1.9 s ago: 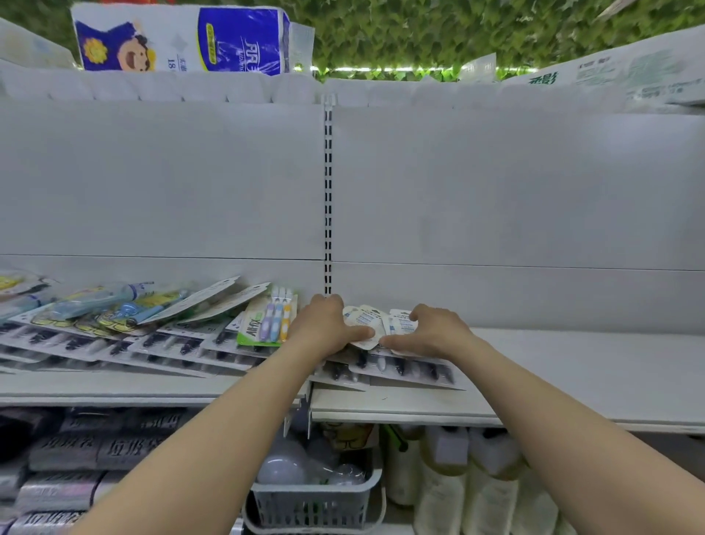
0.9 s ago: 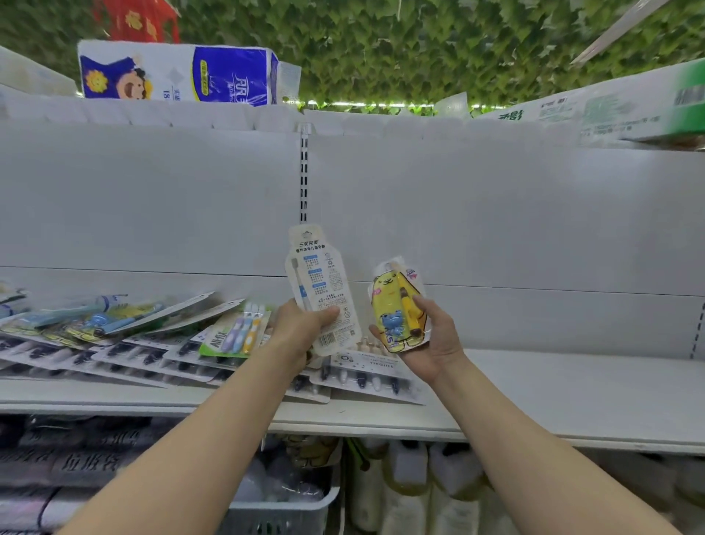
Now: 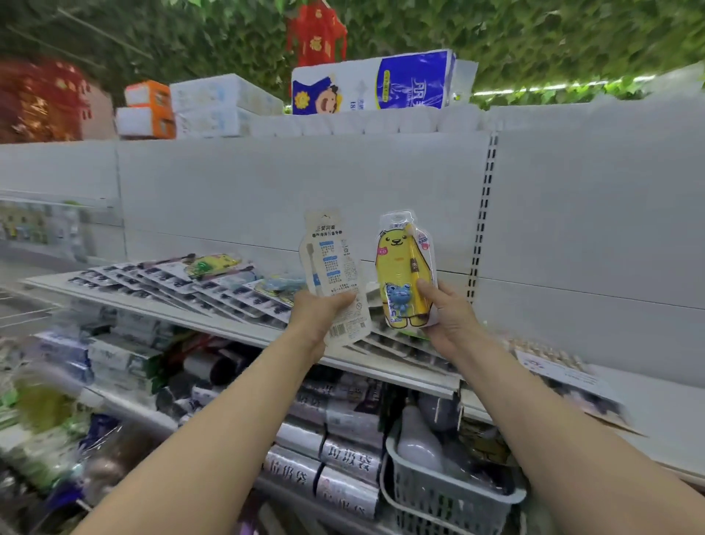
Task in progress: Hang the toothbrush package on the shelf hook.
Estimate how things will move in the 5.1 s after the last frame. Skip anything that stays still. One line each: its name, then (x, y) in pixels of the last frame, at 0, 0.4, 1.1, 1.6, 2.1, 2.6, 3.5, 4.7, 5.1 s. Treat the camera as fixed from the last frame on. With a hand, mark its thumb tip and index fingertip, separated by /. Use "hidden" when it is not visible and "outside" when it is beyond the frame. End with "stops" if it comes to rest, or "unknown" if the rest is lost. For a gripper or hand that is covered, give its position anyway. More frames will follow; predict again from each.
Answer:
yellow toothbrush bear pack with green toy: (334, 278) (120, 275) outside outside outside outside outside outside outside
yellow toothbrush bear pack with blue toy: (405, 271) (181, 262) outside outside outside outside outside outside outside
left hand: (357, 298)/(351, 287) (123, 290)/(137, 274) outside outside outside outside outside outside outside
right hand: (416, 287)/(411, 278) (188, 278)/(196, 271) outside outside outside outside outside outside outside

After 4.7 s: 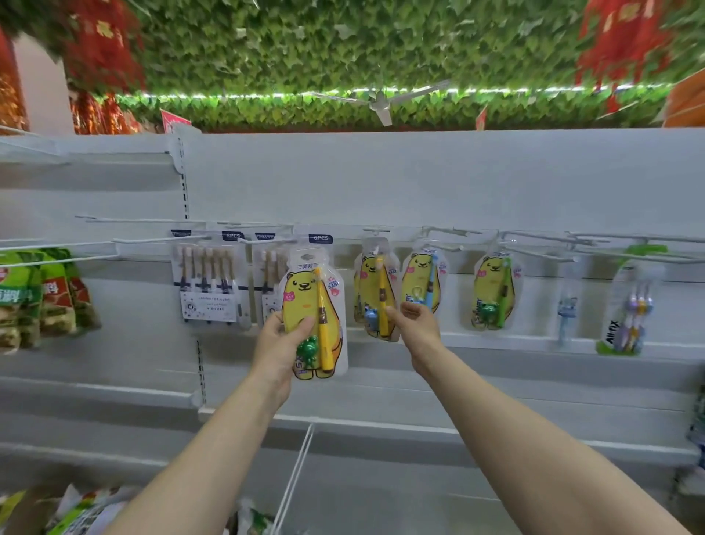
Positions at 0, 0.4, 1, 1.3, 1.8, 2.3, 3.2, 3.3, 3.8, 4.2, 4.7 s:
yellow toothbrush bear pack with green toy: (313, 314) (336, 333) (369, 311) (368, 309) (370, 295) (373, 289) (377, 288) (379, 290) (379, 290) hidden hidden
left hand: (315, 320)/(307, 312) (337, 343)/(329, 334) (360, 339)/(356, 336) (361, 332)/(354, 331) (364, 313)/(359, 311) (368, 306)/(364, 304) (379, 333)/(365, 301) (401, 335)/(388, 303) outside/(675, 347) outside unknown
right hand: (387, 305)/(400, 304) (358, 305)/(360, 305) (394, 287)/(396, 286) (394, 286)/(396, 287) (389, 274)/(392, 277) (390, 269)/(392, 271) (435, 306)/(440, 284) (457, 316)/(456, 289) outside unknown

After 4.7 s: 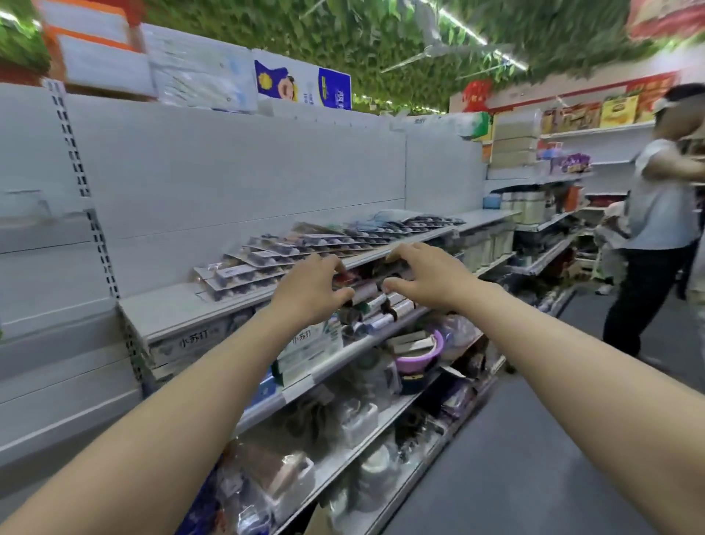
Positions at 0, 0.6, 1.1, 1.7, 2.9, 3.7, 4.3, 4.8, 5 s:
green toothbrush bear pack: hidden hidden hidden (447, 211) (441, 216) (452, 209) (458, 212) (469, 212) (474, 211)
white six-piece toothbrush pack: hidden hidden hidden (462, 211) (449, 222) (457, 219) (462, 221) (470, 222) (473, 222)
left hand: (353, 288)/(343, 269) (449, 228)/(438, 220) (464, 221)/(453, 217) (449, 204)/(435, 206) (447, 217)/(433, 208) (456, 210)/(448, 211) (462, 212)/(455, 214) (473, 213)/(467, 215) (478, 213)/(472, 213)
right hand: (382, 280)/(387, 256) (470, 226)/(472, 218) (488, 214)/(487, 208) (468, 207)/(466, 205) (457, 220)/(452, 218) (465, 216)/(466, 218) (468, 218)/(469, 217) (477, 220)/(476, 218) (480, 220)/(480, 221)

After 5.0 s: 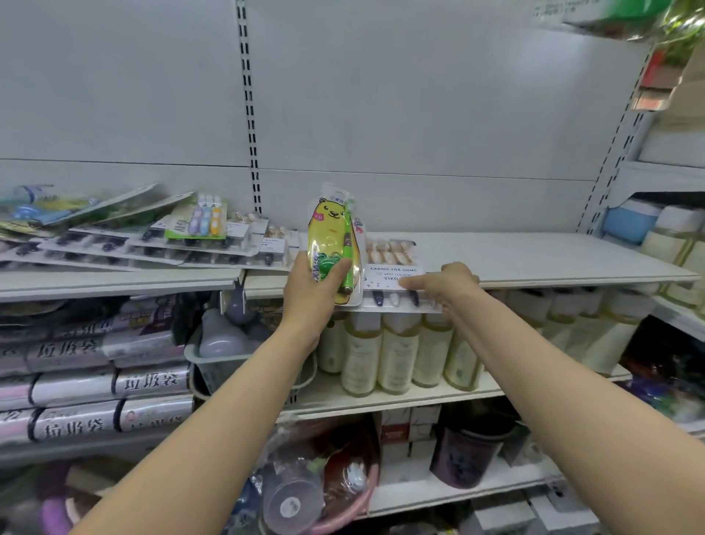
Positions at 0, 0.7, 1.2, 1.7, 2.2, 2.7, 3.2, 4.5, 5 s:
green toothbrush bear pack: (335, 246) (160, 144) outside hidden hidden hidden hidden hidden hidden
white six-piece toothbrush pack: (392, 274) (283, 124) outside outside hidden hidden hidden hidden outside
left hand: (347, 258)/(335, 251) (190, 192)/(179, 180) outside unknown
right hand: (393, 279)/(430, 278) (318, 159)/(324, 154) outside outside unknown

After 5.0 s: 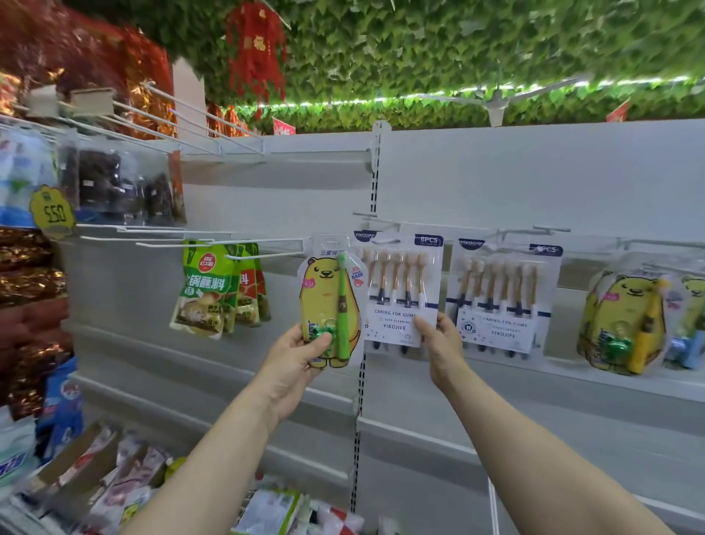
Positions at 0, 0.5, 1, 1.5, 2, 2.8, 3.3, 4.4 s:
green toothbrush bear pack: (332, 302) (358, 324) (514, 394) outside outside outside outside outside
left hand: (333, 341)/(333, 325) (357, 366)/(356, 350) (505, 452)/(498, 421) outside outside outside outside outside
right hand: (415, 319)/(421, 314) (443, 315)/(451, 317) (562, 352)/(556, 355) outside outside outside outside outside

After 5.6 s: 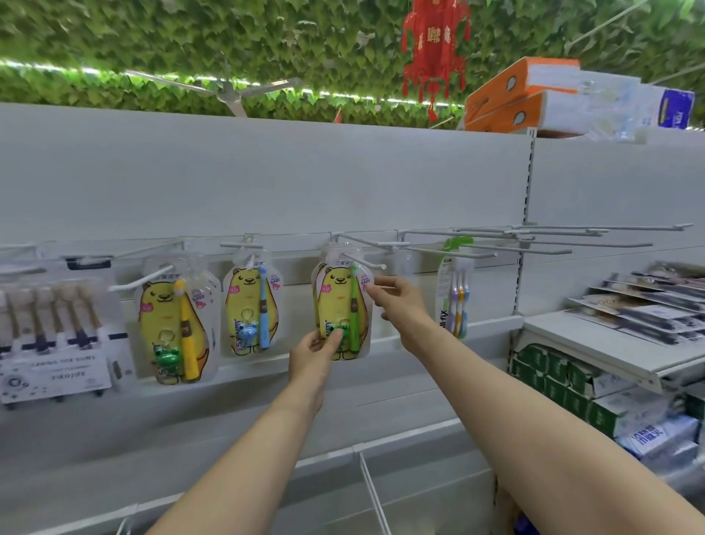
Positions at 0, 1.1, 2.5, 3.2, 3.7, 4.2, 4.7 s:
green toothbrush bear pack: (344, 306) (462, 362) hidden hidden hidden hidden hidden
left hand: (340, 330)/(329, 331) outside outside outside outside outside outside
right hand: (366, 283)/(371, 283) outside outside outside outside outside outside

